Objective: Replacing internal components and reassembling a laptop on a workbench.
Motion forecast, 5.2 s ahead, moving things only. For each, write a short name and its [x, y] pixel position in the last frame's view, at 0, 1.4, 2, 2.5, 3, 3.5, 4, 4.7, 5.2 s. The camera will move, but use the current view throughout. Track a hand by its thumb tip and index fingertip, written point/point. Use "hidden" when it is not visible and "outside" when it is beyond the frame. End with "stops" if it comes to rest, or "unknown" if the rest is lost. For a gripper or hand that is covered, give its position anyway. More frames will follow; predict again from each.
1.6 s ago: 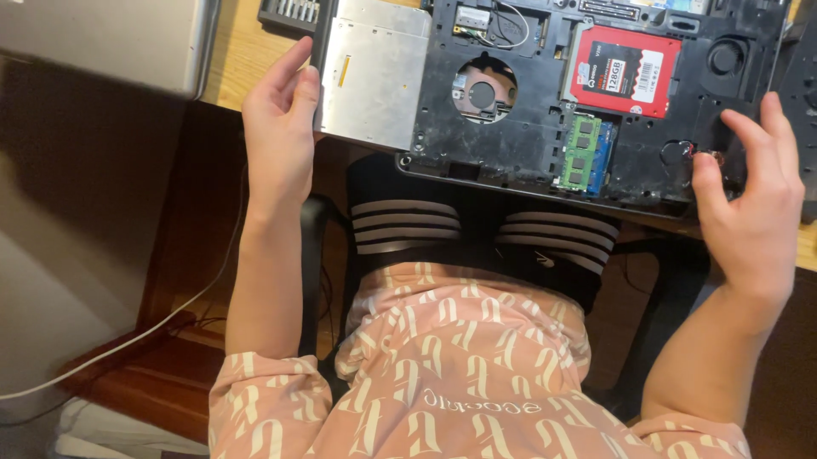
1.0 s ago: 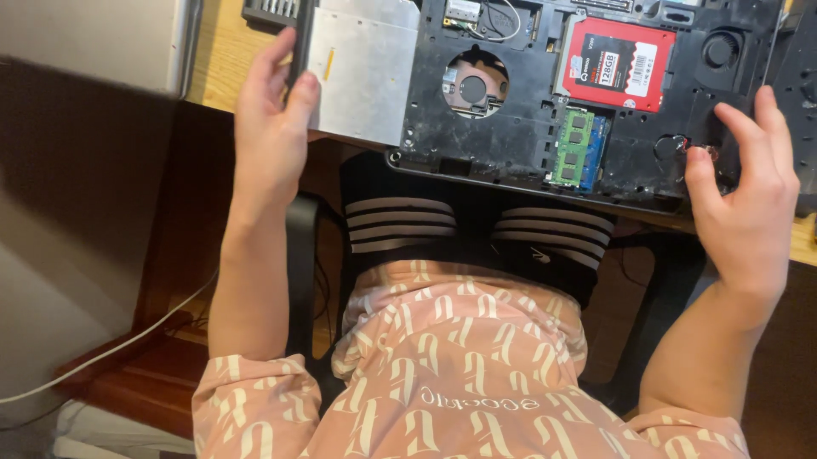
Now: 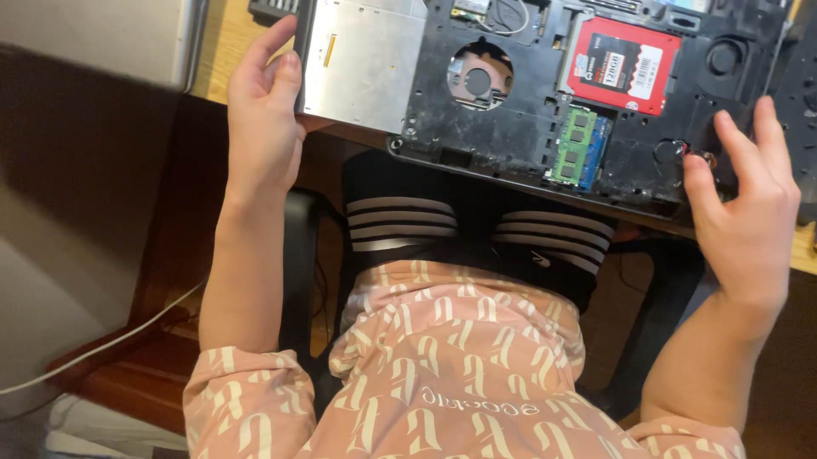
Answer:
silver optical drive: [361, 61] [358, 109] [371, 107] [375, 124] [394, 127] [385, 122] [391, 117] [395, 116] [361, 106]
black laptop with bottom cover removed: [587, 83] [545, 55] [541, 54] [569, 90] [570, 88] [561, 91] [562, 87] [566, 88] [528, 79]
left hand: [288, 55]/[293, 18] [300, 124]/[326, 115] [316, 130]/[345, 121] [319, 132]/[356, 133] [359, 139]/[378, 162] [363, 127]/[423, 155] [373, 124]/[422, 156] [375, 130]/[394, 160] [340, 76]/[391, 107]
right hand: [693, 161]/[723, 119] [451, 185]/[448, 129] [453, 181]/[449, 123] [689, 54]/[701, 23] [688, 54]/[700, 22] [667, 39]/[700, 10] [664, 49]/[693, 11] [665, 67]/[686, 39] [684, 74]/[706, 42]

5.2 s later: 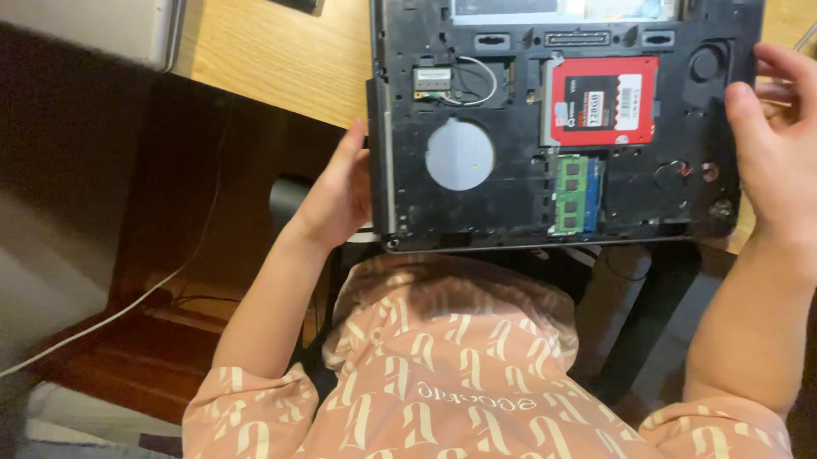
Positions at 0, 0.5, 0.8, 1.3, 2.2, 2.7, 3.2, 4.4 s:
silver optical drive: [383, 156] [377, 166] [374, 161] [368, 160] [385, 146] [384, 147] [383, 146] [366, 149]
left hand: [358, 128]/[414, 151] [358, 99]/[427, 110] [359, 94]/[422, 106] [344, 103]/[400, 118] [389, 151]/[381, 122] [387, 84]/[369, 98] [383, 84]/[369, 98] [331, 78]/[332, 88]
right hand: [733, 100]/[762, 63] [719, 96]/[733, 58] [736, 87]/[733, 49] [717, 83]/[723, 48] [609, 147]/[622, 104] [612, 145]/[624, 103] [607, 138]/[621, 102] [593, 126]/[612, 61]

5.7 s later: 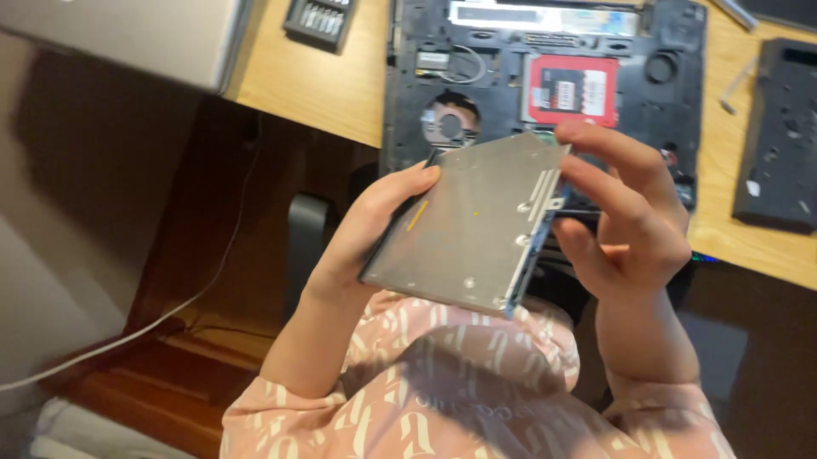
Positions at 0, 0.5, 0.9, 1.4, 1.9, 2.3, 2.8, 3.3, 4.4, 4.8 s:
silver optical drive: [466, 227] [515, 225] [515, 223] [546, 317] [585, 269] [551, 254] [557, 229] [582, 213] [556, 255] [527, 254]
metal L-shaped hex key: [738, 84] [738, 84] [738, 84] [738, 84] [738, 84] [738, 84] [742, 92] [747, 101] [770, 151] [738, 155]
left hand: [425, 170]/[449, 177] [454, 172]/[489, 163] [433, 192]/[430, 147] [519, 332]/[542, 281] [550, 289]/[557, 273] [523, 263]/[523, 261] [529, 234]/[531, 225] [548, 238]/[563, 198] [520, 260]/[533, 235] [508, 241]/[510, 217]
right hand: [555, 218]/[571, 159] [595, 218]/[634, 161] [666, 252]/[613, 186] [604, 332]/[619, 303] outside [791, 125]/[786, 104] [729, 75]/[748, 85] [753, 119]/[752, 106] [771, 157]/[781, 157] outside

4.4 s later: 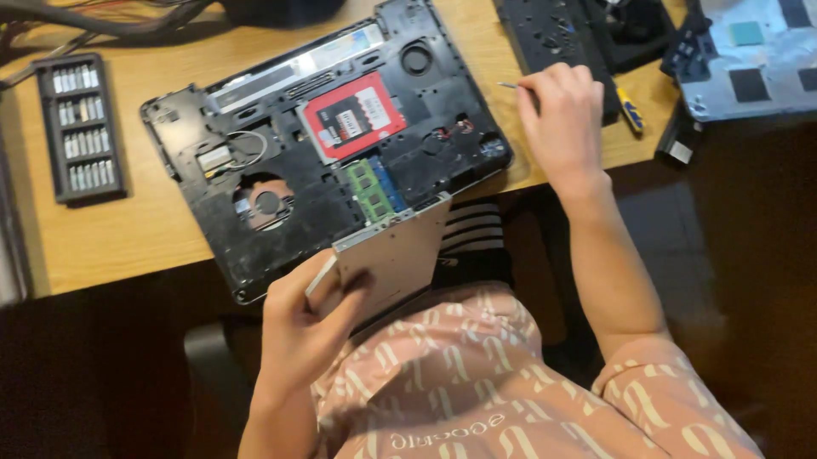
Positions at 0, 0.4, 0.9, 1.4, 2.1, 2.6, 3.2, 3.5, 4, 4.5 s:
silver optical drive: [389, 265] [382, 273] [388, 258] [420, 262] [431, 300] [399, 308] [390, 300] [385, 299] [392, 308] [411, 280]
metal L-shaped hex key: [513, 87] [498, 99] stops
yellow and blue screwdriver: [628, 108] [614, 88] [638, 102] [502, 199] [506, 216] [509, 231] [482, 270] [486, 272] [514, 266] [519, 215]
left hand: [364, 287]/[360, 261] [356, 273]/[351, 251] [362, 263]/[358, 244] [385, 252]/[380, 231] [393, 275]/[398, 254] [393, 321]/[389, 293] [387, 310]/[382, 295] [392, 308]/[379, 297] [394, 323]/[382, 307] [390, 281]/[382, 270]
right hand: [520, 89]/[526, 85] [619, 74]/[618, 70] [631, 123]/[642, 87] [504, 207]/[492, 191] [463, 249]/[443, 222] [436, 302]/[447, 286] [411, 305]/[426, 299] [412, 301]/[428, 296] [420, 309]/[443, 297] [514, 182]/[509, 169]

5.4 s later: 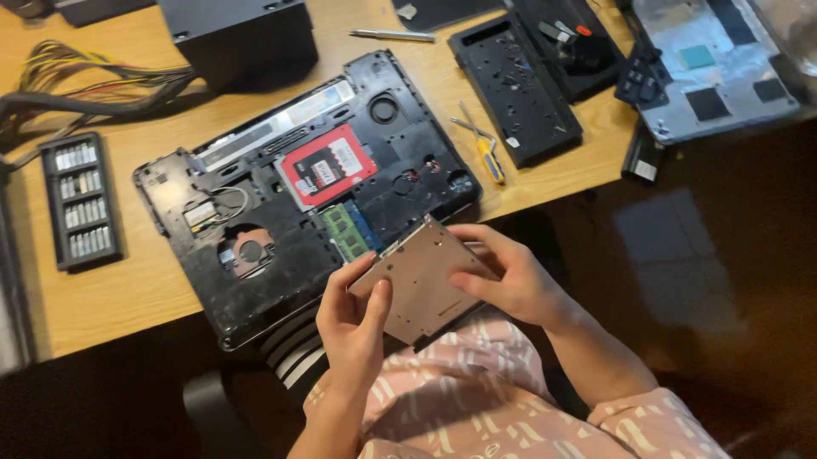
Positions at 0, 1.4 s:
silver optical drive: [421, 283] [441, 300]
left hand: [382, 284]/[366, 257] [381, 289]/[381, 273]
right hand: [460, 286]/[445, 236] [472, 303]/[463, 264]

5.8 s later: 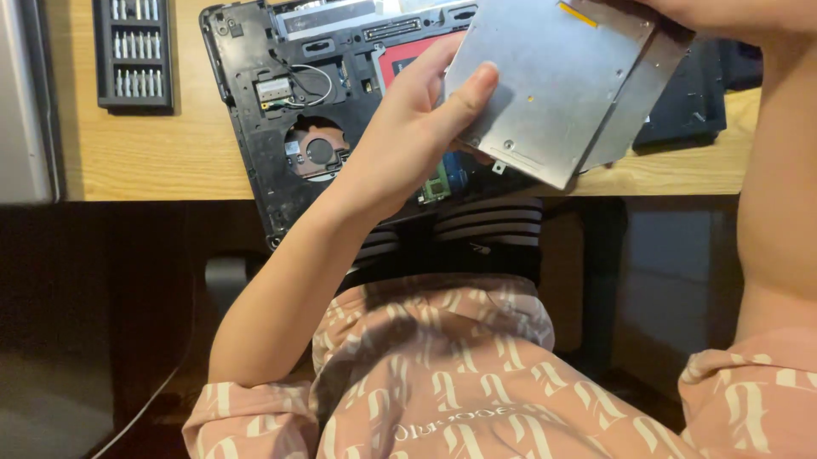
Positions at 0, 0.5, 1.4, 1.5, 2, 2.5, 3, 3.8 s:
silver optical drive: [562, 83] [562, 87] [203, 135] [194, 153] [184, 195] [194, 198] [473, 71] [493, 51]
left hand: [489, 78]/[510, 40] [468, 65]/[509, 67] [229, 189]/[210, 148] [221, 207]/[206, 165] [233, 232]/[210, 206] [237, 237]/[224, 210] [267, 226]/[282, 208] [323, 276]/[324, 230]
right hand: outside/[703, 14] [565, 12]/[579, 37] [550, 126]/[510, 90] [550, 149]/[510, 118] [558, 174]/[523, 149] [354, 152]/[340, 135] [511, 68]/[498, 85] [547, 49]/[530, 75]

